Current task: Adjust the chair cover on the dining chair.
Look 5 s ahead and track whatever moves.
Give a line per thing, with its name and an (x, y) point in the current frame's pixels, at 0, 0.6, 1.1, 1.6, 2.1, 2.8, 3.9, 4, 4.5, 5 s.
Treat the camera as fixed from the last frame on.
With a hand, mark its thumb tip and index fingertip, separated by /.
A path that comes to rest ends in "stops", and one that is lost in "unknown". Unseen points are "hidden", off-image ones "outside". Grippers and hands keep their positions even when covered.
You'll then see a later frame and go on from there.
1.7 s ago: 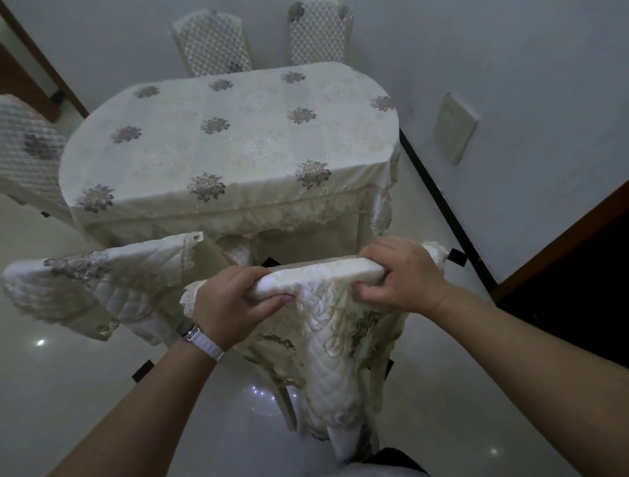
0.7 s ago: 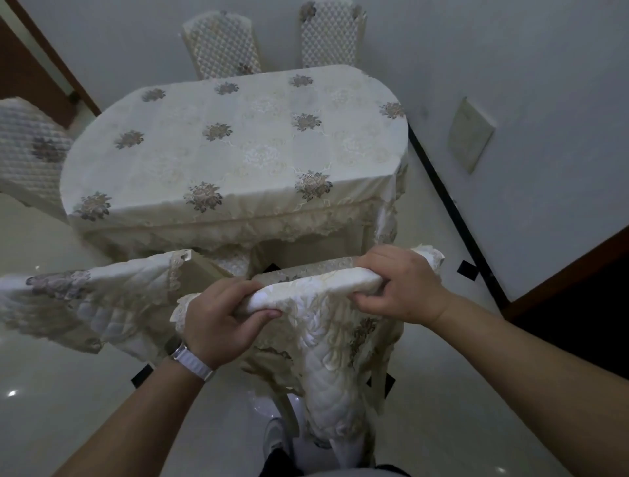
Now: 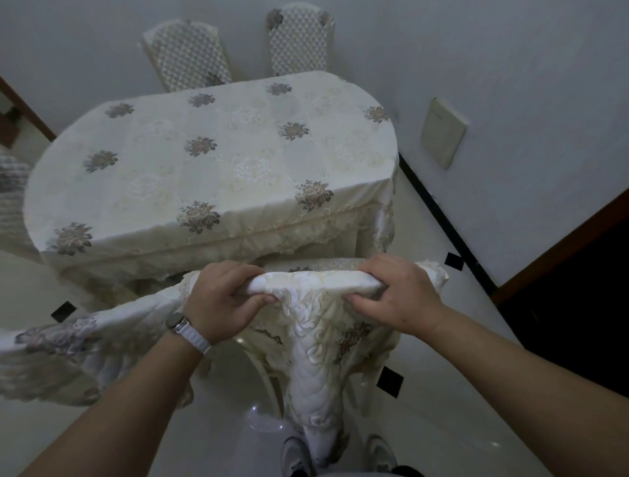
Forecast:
dining chair with quilted cream cover: (316, 334) (306, 325) (333, 313) (361, 300) (349, 290) (331, 286) (324, 292) (316, 293) (287, 297) (275, 295)
left hand: (276, 292)/(261, 273) (273, 280)/(257, 265) (297, 291)/(278, 278) (324, 280)/(301, 271) (310, 274)/(290, 263) (303, 274)/(287, 262) (287, 289)/(278, 274) (269, 290)/(260, 280) (198, 294)/(189, 275) (194, 296)/(187, 281)
right hand: (349, 294)/(356, 277) (343, 285)/(349, 268) (364, 279)/(367, 263) (382, 267)/(382, 248) (371, 264)/(374, 251) (359, 266)/(357, 253) (345, 281)/(337, 261) (327, 290)/(318, 265) (244, 296)/(247, 273) (239, 286)/(247, 271)

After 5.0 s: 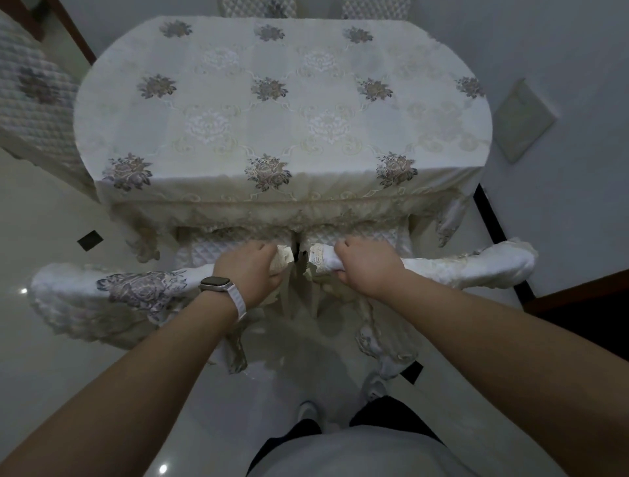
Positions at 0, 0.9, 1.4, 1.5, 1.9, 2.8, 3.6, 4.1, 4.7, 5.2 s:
dining chair with quilted cream cover: (388, 287) (394, 285) (400, 295) (399, 298) (454, 311) outside hidden hidden hidden hidden
left hand: (284, 267)/(275, 248) (271, 261)/(269, 254) (284, 272)/(283, 253) (296, 278)/(297, 257) (402, 287)/(394, 262) outside outside outside outside/(619, 27) (602, 4)/(588, 1)
right hand: (334, 265)/(341, 250) (337, 261)/(341, 250) (354, 272)/(360, 255) (370, 276)/(377, 258) (466, 290)/(463, 267) outside outside outside outside (628, 5)/(621, 3)

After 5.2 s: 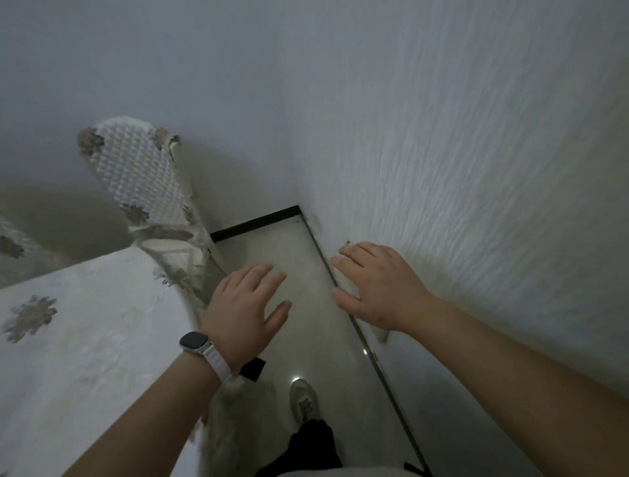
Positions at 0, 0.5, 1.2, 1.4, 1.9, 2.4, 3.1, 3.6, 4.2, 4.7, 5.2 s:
dining chair with quilted cream cover: (149, 197) (149, 197) (149, 197) (149, 197) (149, 197) (149, 197) (149, 197) (139, 187) (136, 187) (121, 191) (113, 190)
left hand: (286, 302)/(279, 279) (240, 190)/(236, 180) (193, 126)/(186, 125) (181, 120)/(173, 118) (157, 116)/(152, 118) (144, 116)/(137, 120) (155, 119)/(142, 126) (150, 122)/(136, 128) (149, 122)/(139, 129) (128, 121)/(119, 130) (119, 118)/(112, 128)
right hand: (337, 290)/(339, 264) (269, 176)/(276, 166) (208, 117)/(208, 115) (194, 106)/(192, 105) (168, 99)/(167, 98) (146, 98)/(142, 100) (144, 115)/(129, 118) (141, 120)/(126, 128) (140, 124)/(126, 127) (118, 127)/(96, 131) (104, 124)/(82, 129)

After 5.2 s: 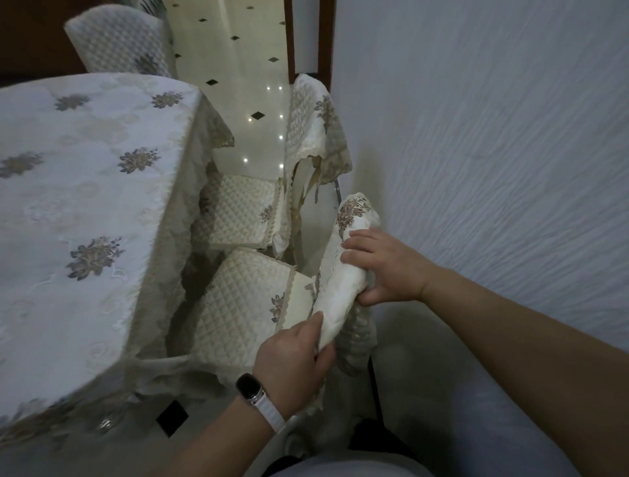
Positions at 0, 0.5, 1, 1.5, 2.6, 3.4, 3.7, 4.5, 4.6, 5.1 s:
dining chair with quilted cream cover: (314, 290) (312, 276) (290, 273) (268, 257) (247, 273) (239, 273) (238, 266) (225, 253) (228, 252) (231, 249)
left hand: (332, 342)/(321, 321) (337, 310)/(323, 290) (284, 284)/(275, 269) (241, 263)/(235, 246) (192, 248)/(180, 232) (180, 233)/(166, 230) (178, 223)/(168, 224) (174, 210)/(156, 207) (178, 210)/(162, 208) (188, 209)/(170, 209)
right hand: (357, 296)/(342, 260) (358, 267)/(340, 235) (307, 247)/(289, 215) (267, 226)/(249, 198) (233, 190)/(220, 180) (219, 180)/(205, 174) (217, 176)/(203, 169) (195, 155)/(181, 152) (198, 154)/(186, 151) (211, 151)/(196, 149)

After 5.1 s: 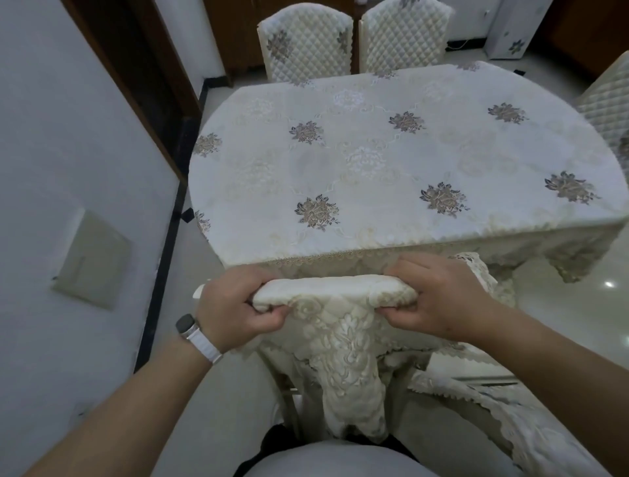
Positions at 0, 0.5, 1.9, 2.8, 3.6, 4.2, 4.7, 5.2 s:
dining chair with quilted cream cover: (339, 334) (322, 331) (334, 339) (332, 334) (330, 323) (346, 319) (331, 323) (344, 320)
left hand: (286, 301)/(281, 283) (274, 295)/(271, 277) (288, 312)/(276, 300) (286, 302)/(272, 291) (283, 293)/(275, 280) (301, 292)/(287, 285) (284, 296)/(272, 283) (304, 298)/(288, 292)
right hand: (382, 305)/(385, 283) (366, 302)/(373, 283) (383, 310)/(383, 291) (375, 302)/(379, 286) (372, 296)/(377, 281) (390, 290)/(386, 271) (369, 299)/(374, 282) (386, 300)/(389, 283)

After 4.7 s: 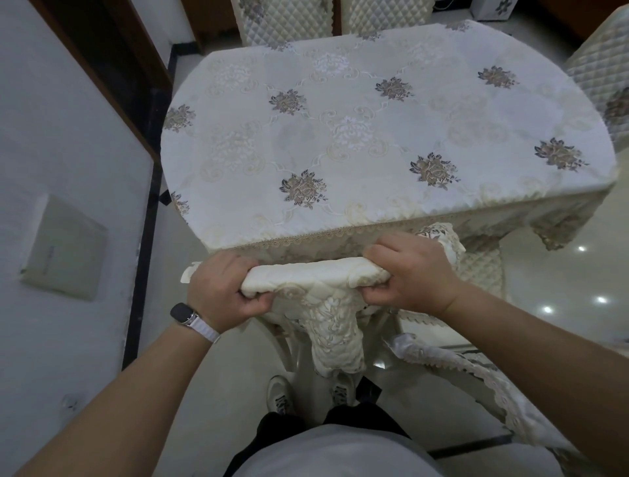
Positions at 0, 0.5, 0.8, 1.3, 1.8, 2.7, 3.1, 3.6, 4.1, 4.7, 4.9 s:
dining chair with quilted cream cover: (324, 307) (337, 302) (335, 294) (324, 294) (324, 287) (334, 286) (330, 289) (323, 297) (328, 301) (344, 310) (343, 310)
left hand: (273, 281)/(259, 267) (295, 283)/(277, 276) (291, 278)/(279, 264) (277, 278)/(270, 263) (280, 272)/(272, 257) (292, 276)/(287, 262) (286, 277)/(283, 265) (275, 288)/(274, 274) (285, 296)/(282, 283) (299, 310)/(295, 293) (300, 310)/(297, 293)
right hand: (364, 280)/(368, 261) (381, 279)/(383, 261) (375, 270)/(375, 252) (363, 274)/(368, 260) (364, 268)/(364, 252) (374, 269)/(372, 255) (366, 275)/(368, 260) (356, 285)/(358, 271) (362, 293)/(362, 276) (379, 297)/(375, 284) (378, 298)/(374, 282)

